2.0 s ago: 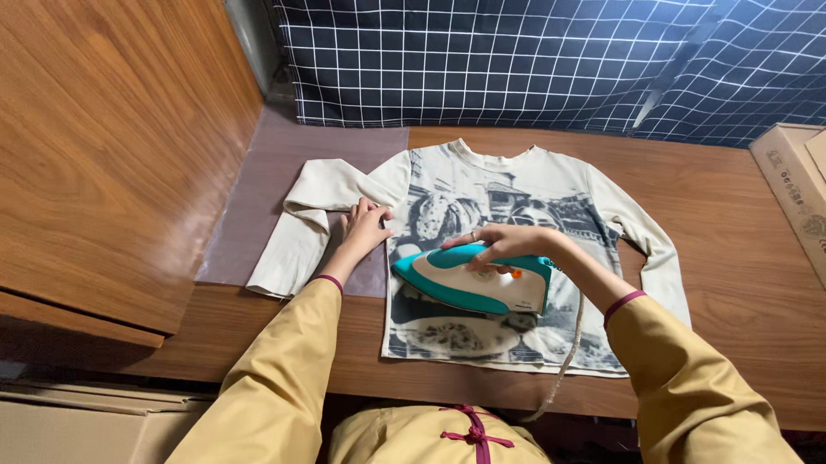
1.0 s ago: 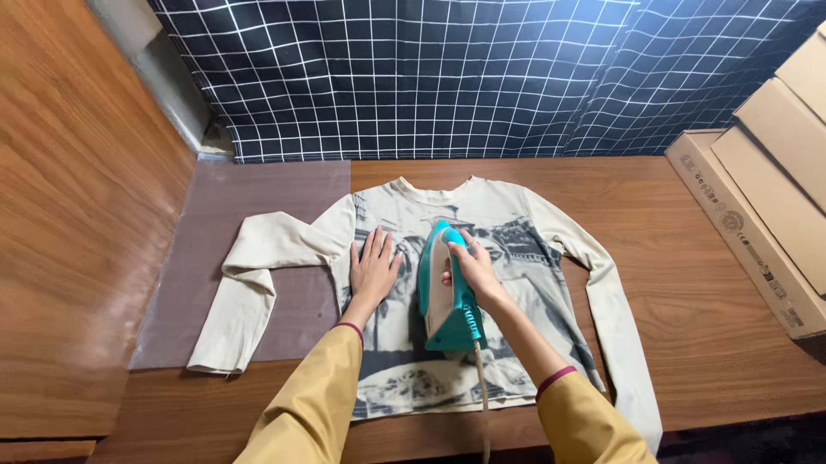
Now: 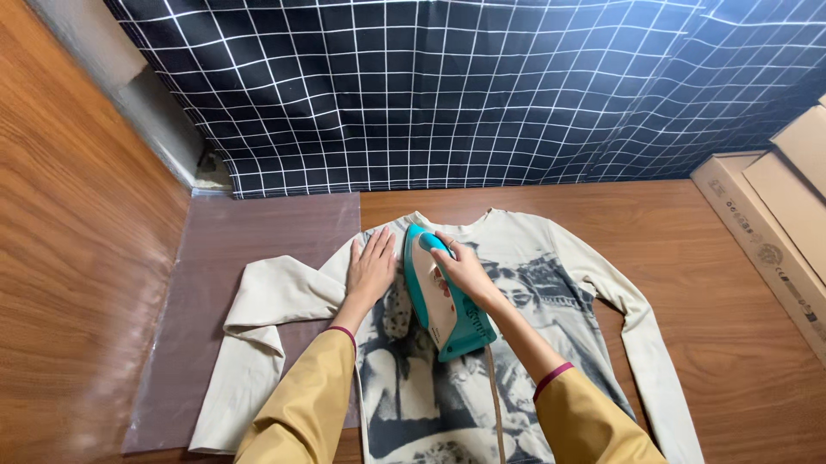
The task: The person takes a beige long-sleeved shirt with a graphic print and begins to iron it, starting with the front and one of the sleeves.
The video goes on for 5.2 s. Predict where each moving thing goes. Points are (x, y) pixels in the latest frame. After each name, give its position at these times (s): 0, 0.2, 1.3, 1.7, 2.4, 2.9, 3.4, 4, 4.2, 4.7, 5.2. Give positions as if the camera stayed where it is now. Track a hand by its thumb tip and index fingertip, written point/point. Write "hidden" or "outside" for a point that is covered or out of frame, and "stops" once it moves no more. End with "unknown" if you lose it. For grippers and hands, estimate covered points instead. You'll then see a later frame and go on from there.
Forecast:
teal and white steam iron: (444, 294) (430, 278) (440, 262) (478, 288) (450, 254) (467, 263) (467, 275) (484, 274) (492, 291) (483, 268) (483, 248)
left hand: (395, 255)/(394, 235) (392, 253)/(392, 234) (389, 258)/(390, 238) (403, 246)/(402, 229) (409, 243)/(413, 222) (407, 241)/(410, 221) (422, 252)/(425, 230) (422, 252)/(425, 232) (421, 251)/(425, 233) (433, 245)/(434, 231) (432, 245)/(433, 230)
right hand: (432, 251)/(433, 233) (414, 238)/(419, 222) (421, 218)/(430, 203) (462, 245)/(469, 225) (442, 206)/(448, 196) (454, 216)/(462, 202) (457, 229)/(464, 217) (464, 231)/(469, 214) (477, 248)/(482, 232) (475, 223)/(479, 209) (467, 201)/(473, 189)

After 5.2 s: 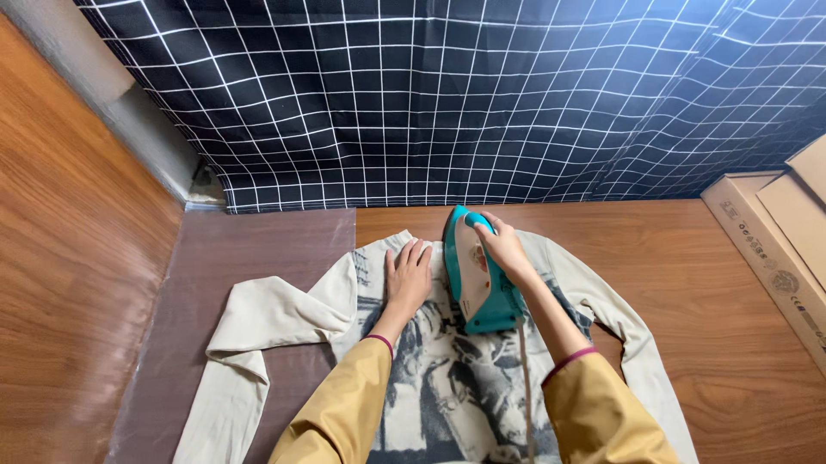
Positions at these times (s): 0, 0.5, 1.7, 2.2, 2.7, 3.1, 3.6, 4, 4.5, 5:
teal and white steam iron: (480, 273) (496, 304) (437, 320) (464, 336) (467, 349) (417, 316) (460, 345) (506, 348) (499, 320) (506, 289)
left hand: (429, 266)/(430, 250) (435, 267)/(440, 250) (376, 259)/(373, 240) (382, 258)/(371, 239) (380, 270)/(375, 250) (367, 276)/(365, 256) (366, 276)/(363, 255) (392, 272)/(387, 255) (462, 290)/(464, 271) (463, 288)/(465, 270)
right hand: (464, 225)/(471, 211) (481, 259)/(487, 242) (412, 281)/(411, 259) (448, 295)/(449, 274) (448, 307)/(453, 287) (396, 265)/(401, 248) (438, 298)/(440, 275) (516, 292)/(522, 279) (504, 271)/(512, 261) (516, 239)/(525, 234)

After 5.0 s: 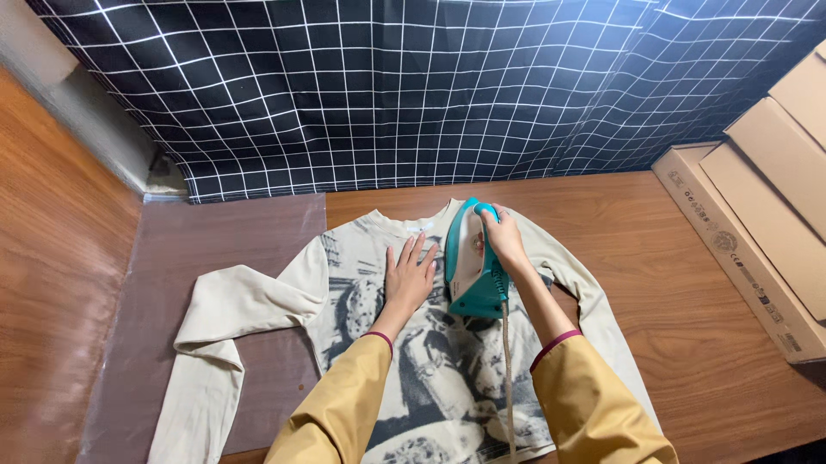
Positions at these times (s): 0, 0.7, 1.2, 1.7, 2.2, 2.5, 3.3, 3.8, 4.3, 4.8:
teal and white steam iron: (476, 262) (480, 324) (494, 296) (481, 280) (488, 242) (491, 239) (475, 255) (475, 246) (482, 312) (530, 342)
left hand: (435, 264)/(436, 247) (434, 282)/(430, 263) (435, 288)/(430, 267) (448, 250)/(450, 234) (446, 250)/(449, 233) (445, 249)/(448, 232) (434, 244)/(436, 227) (433, 247)/(437, 228) (432, 277)/(429, 258) (431, 281)/(425, 260)
right hand: (483, 213)/(492, 209) (478, 271)/(486, 257) (490, 242)/(502, 235) (487, 231)/(496, 228) (494, 192)/(504, 191) (494, 191)/(506, 188) (463, 212)/(467, 200) (470, 196)/(479, 187) (488, 262)/(497, 252) (534, 295)/(538, 281)

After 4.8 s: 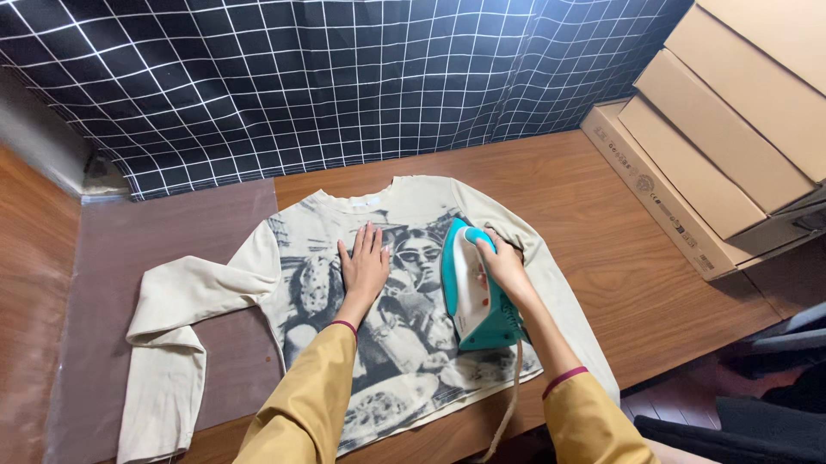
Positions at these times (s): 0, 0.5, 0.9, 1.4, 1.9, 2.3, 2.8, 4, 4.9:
teal and white steam iron: (478, 287) (473, 263) (484, 273) (501, 243) (603, 189) (603, 197) (614, 216) stops
left hand: (386, 249)/(380, 231) (408, 268)/(395, 247) (404, 267)/(393, 246) (415, 286)/(406, 263) (506, 283)/(482, 256) (521, 285)/(496, 262) (507, 301)/(496, 281) (472, 301)/(466, 293) (462, 296)/(450, 277)
right hand: (475, 244)/(480, 233) (454, 228)/(465, 204) (466, 252)/(460, 224) (516, 220)/(512, 207) (611, 204)/(613, 215) (608, 220)/(619, 225) (599, 266)/(640, 260) (502, 240)/(506, 241) (512, 292)/(519, 285)

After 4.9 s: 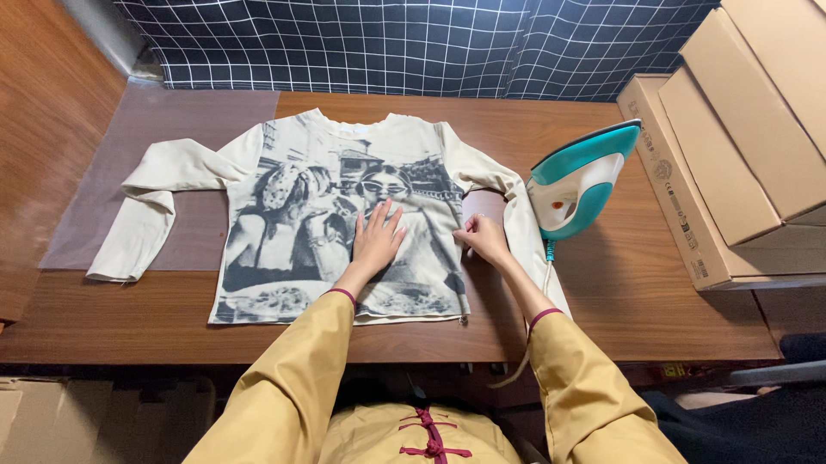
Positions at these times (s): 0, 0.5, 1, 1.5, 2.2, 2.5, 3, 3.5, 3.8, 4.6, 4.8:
beige long-sleeved printed shirt: (343, 211) (341, 211) (346, 212) (338, 214) (338, 215) (337, 213) (334, 214) (339, 218) (336, 216) (329, 225) (328, 230)
left hand: (404, 229)/(401, 211) (317, 239)/(316, 223) (226, 267)/(213, 269) (218, 264)/(210, 259) (223, 267)/(220, 272) (224, 270)/(220, 270) (222, 272)/(219, 272) (225, 272)/(222, 272) (223, 271)/(220, 270) (208, 283)/(199, 275) (207, 283)/(198, 275)
right hand: (453, 237)/(465, 234) (458, 246)/(467, 248) (450, 273)/(460, 275) (465, 267)/(476, 270) (464, 265)/(470, 267) (443, 270)/(461, 271) (445, 281)/(453, 281) (458, 290)/(472, 290) (458, 291)/(469, 292) (458, 304)/(472, 305) (466, 309)/(476, 310)

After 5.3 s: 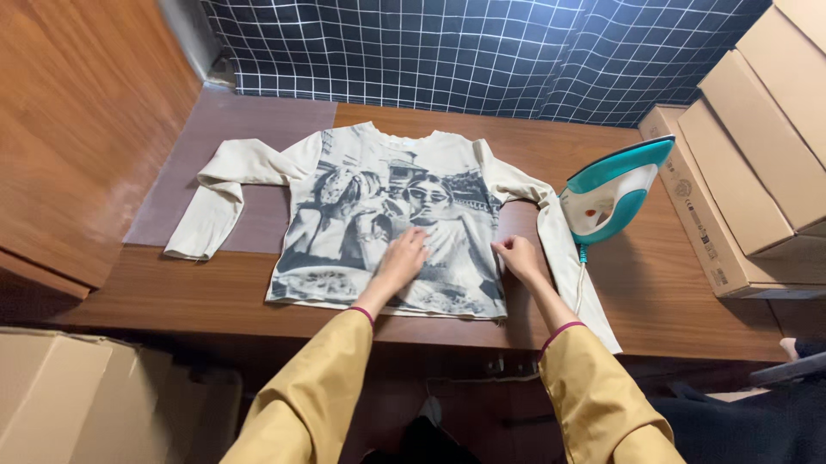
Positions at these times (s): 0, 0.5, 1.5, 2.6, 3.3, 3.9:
teal and white steam iron: (610, 189) (610, 189) (610, 189) (610, 189) (610, 189) (599, 171)
left hand: (427, 250)/(429, 236) (438, 244)/(435, 225) (475, 206)/(472, 181) (411, 182)/(399, 165) (493, 237)/(484, 211) (491, 243)/(478, 218)
right hand: (491, 244)/(500, 250) (510, 238)/(513, 238) (491, 183)/(490, 171) (468, 199)/(474, 174) (577, 207)/(590, 188) (586, 191)/(600, 200)

